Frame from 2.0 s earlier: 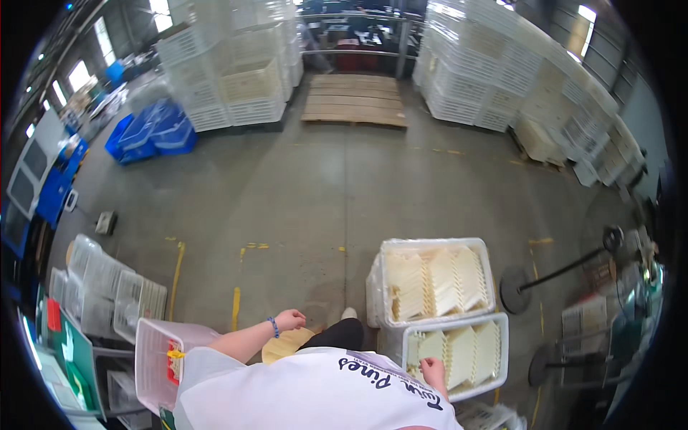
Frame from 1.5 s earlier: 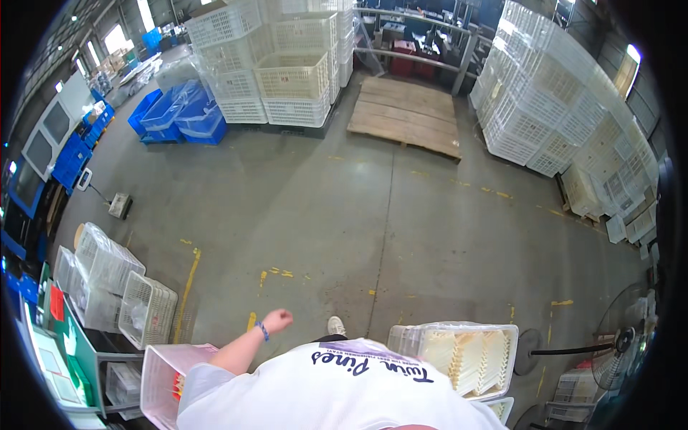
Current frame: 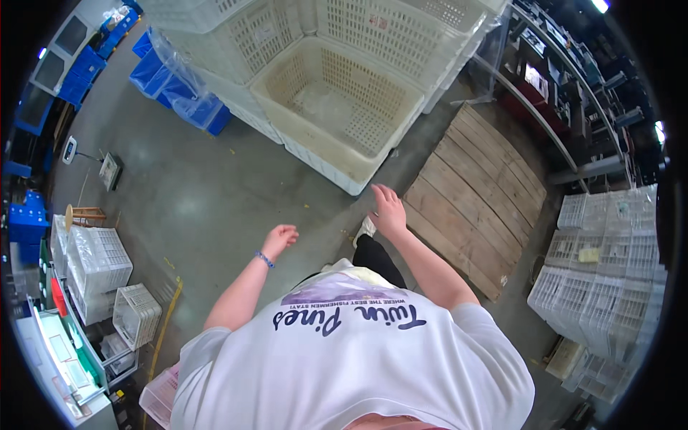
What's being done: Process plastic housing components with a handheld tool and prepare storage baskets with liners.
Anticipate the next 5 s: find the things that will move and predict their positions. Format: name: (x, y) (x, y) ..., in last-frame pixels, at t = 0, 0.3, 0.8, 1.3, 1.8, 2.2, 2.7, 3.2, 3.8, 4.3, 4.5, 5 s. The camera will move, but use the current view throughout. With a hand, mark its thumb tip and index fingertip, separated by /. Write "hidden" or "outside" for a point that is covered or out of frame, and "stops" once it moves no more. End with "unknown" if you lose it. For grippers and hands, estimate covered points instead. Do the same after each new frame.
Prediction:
stack of perforated baskets with cream top basket: (335, 110) (339, 109) (345, 125) (412, 160) (413, 148) stops
small crumpled clear plastic scrap: (326, 105) (326, 105) (326, 105) (326, 105) (326, 105) (368, 150) outside hidden hidden hidden hidden hidden
left hand: (292, 233)/(295, 231) (302, 186)/(302, 187) (288, 130)/(285, 133) (374, 185)/(373, 189) (348, 189)/(347, 192) (349, 164)/(347, 138) (305, 116)/(306, 105) (288, 215)/(284, 206) (190, 322)/(188, 320) (147, 341)/(151, 340) (166, 365)/(170, 365) outside
right hand: (371, 214)/(377, 189) (379, 179)/(378, 172) (389, 197)/(390, 196) (455, 253)/(452, 245) (412, 179)/(426, 157) (384, 161)/(377, 151) outside (294, 90)/(293, 89) (237, 202)/(242, 199) (142, 256)/(144, 252) (131, 289)/(134, 286) (160, 355)/(161, 353)

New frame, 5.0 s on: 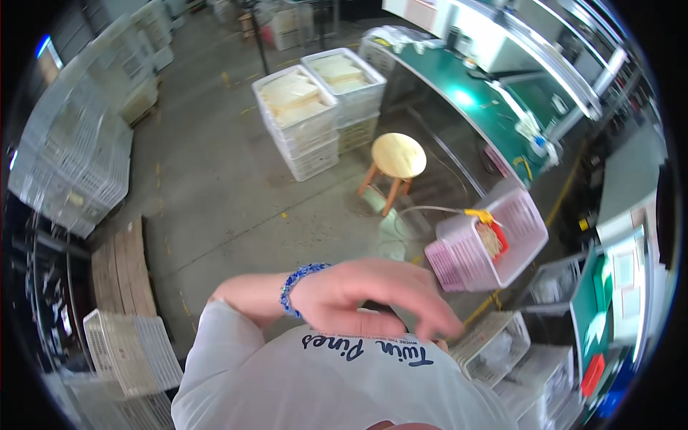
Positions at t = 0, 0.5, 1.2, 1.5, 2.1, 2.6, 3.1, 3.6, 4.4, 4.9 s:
left hand: (405, 332)/(429, 335) (273, 33)/(285, 23) (210, 58)/(207, 58) (196, 75)/(194, 77) (235, 41)/(232, 43) outside (380, 25)/(383, 26) (398, 36)/(399, 36) (391, 26)/(395, 26) (398, 33)/(399, 33)
right hand: (424, 343)/(423, 344) (389, 184)/(391, 189) (297, 147)/(300, 151) (269, 105)/(272, 108) (280, 90)/(280, 94) (314, 66)/(313, 69) (323, 54)/(321, 57) (333, 39)/(331, 41) (381, 31)/(380, 33) (372, 30)/(371, 31)

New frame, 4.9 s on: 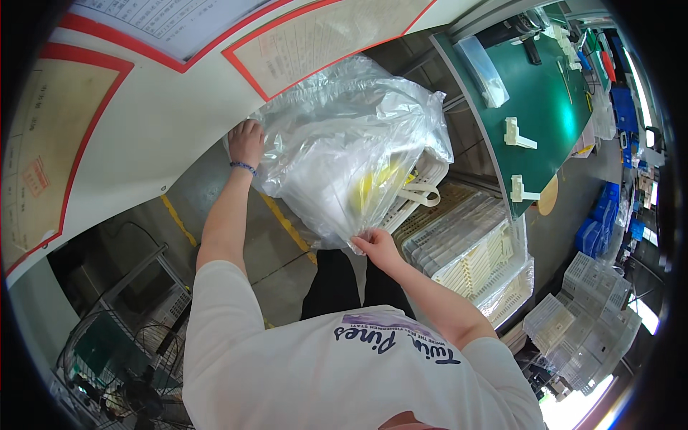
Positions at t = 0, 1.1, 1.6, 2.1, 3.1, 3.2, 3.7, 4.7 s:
large clear plastic liner bag: (339, 183) (346, 190) (407, 229) (496, 341) (490, 346) (490, 349) (471, 386) (531, 320)
left hand: (262, 137)/(260, 134) (329, 232)/(336, 225) (323, 138)/(341, 126) (352, 198)/(367, 175) (489, 399)/(491, 397) (486, 397)/(488, 396) (491, 403)/(490, 403) (560, 304)/(558, 302)
right hand: (355, 240)/(359, 244) (344, 227)/(341, 232) (463, 334)/(461, 335) (509, 400)/(522, 402) (490, 400)/(479, 402) (486, 403)/(477, 407) (482, 404)/(483, 402) (507, 377)/(503, 375)

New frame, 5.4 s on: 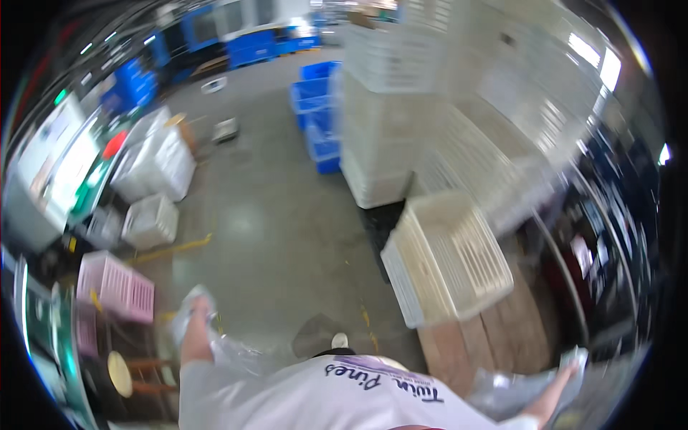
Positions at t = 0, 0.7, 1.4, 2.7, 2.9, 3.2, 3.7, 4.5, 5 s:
large clear plastic liner bag: (220, 342) (349, 270) (390, 207) (443, 242) (430, 251) (433, 259) (439, 253) (430, 251) (436, 223)
large clear plastic liner bag: (521, 389) (569, 168) hidden hidden hidden hidden hidden hidden hidden
left hand: (205, 301)/(211, 300) (334, 286)/(327, 287) (379, 192)/(382, 187) (408, 206)/(402, 195) (390, 216)/(383, 204) (404, 215)/(401, 219) (425, 222)/(423, 226) (408, 224)/(411, 230) (424, 241)/(420, 243)
right hand: (586, 339)/(582, 343) (519, 150)/(520, 149) (406, 223)/(402, 216) (444, 297)/(447, 304) (436, 306)/(441, 311) (455, 330)/(453, 332) (455, 313)/(450, 314) (418, 328)/(414, 333) (415, 247)/(423, 246)

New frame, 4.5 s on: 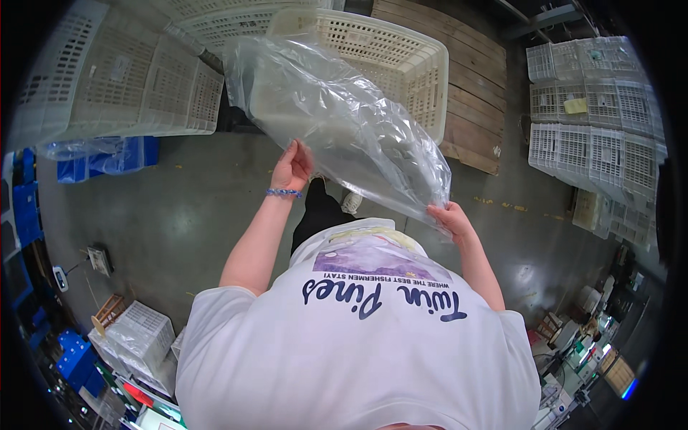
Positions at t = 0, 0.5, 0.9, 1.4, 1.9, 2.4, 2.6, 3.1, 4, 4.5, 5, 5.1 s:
large clear plastic liner bag: (344, 129) (327, 136) (319, 131) (320, 110) (336, 114) (344, 120) (357, 119) (351, 118) (353, 130) (347, 146) (355, 139) (364, 130)
left hand: (289, 142)/(300, 140) (349, 182)/(346, 185) (333, 170)/(315, 183) (334, 149)/(314, 164) (286, 118)/(287, 133) (213, 149)/(210, 146) (203, 154)/(198, 163) (182, 163)/(196, 154) (263, 143)/(255, 139) (251, 141)/(243, 139) (204, 174)/(199, 177) (239, 150)/(218, 133)
right hand: (429, 209)/(428, 209) (350, 198)/(353, 181) (351, 154)/(352, 147) (336, 153)/(337, 152) (400, 90)/(396, 97) (476, 92)/(473, 86) (502, 85)/(498, 84) (503, 111)/(501, 104) (434, 137)/(443, 139) (427, 158)/(437, 157) (472, 86)/(469, 81) (449, 80)/(450, 69)

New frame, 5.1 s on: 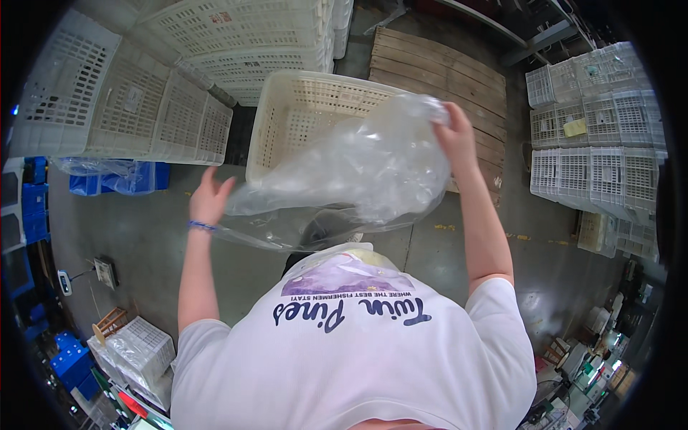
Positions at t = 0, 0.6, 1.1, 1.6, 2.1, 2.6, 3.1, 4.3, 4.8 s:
large clear plastic liner bag: (349, 174) (351, 161) (326, 145) (340, 153) (340, 137) (340, 136) (342, 156) (340, 157) (343, 165)
left hand: (236, 191)/(219, 174) (236, 93)/(246, 83) (228, 197)/(228, 189) (264, 131)/(265, 128) (246, 85)/(251, 82) (230, 85)/(230, 81) (253, 127)/(250, 125) (259, 212)/(259, 207) (281, 209)/(284, 206)
right hand: (431, 121)/(432, 110) (484, 145)/(481, 139) (413, 200)/(413, 187) (467, 152)/(463, 145) (471, 149)/(473, 141) (460, 135)/(460, 132) (427, 148)/(425, 149) (442, 204)/(439, 201) (422, 221)/(419, 218)

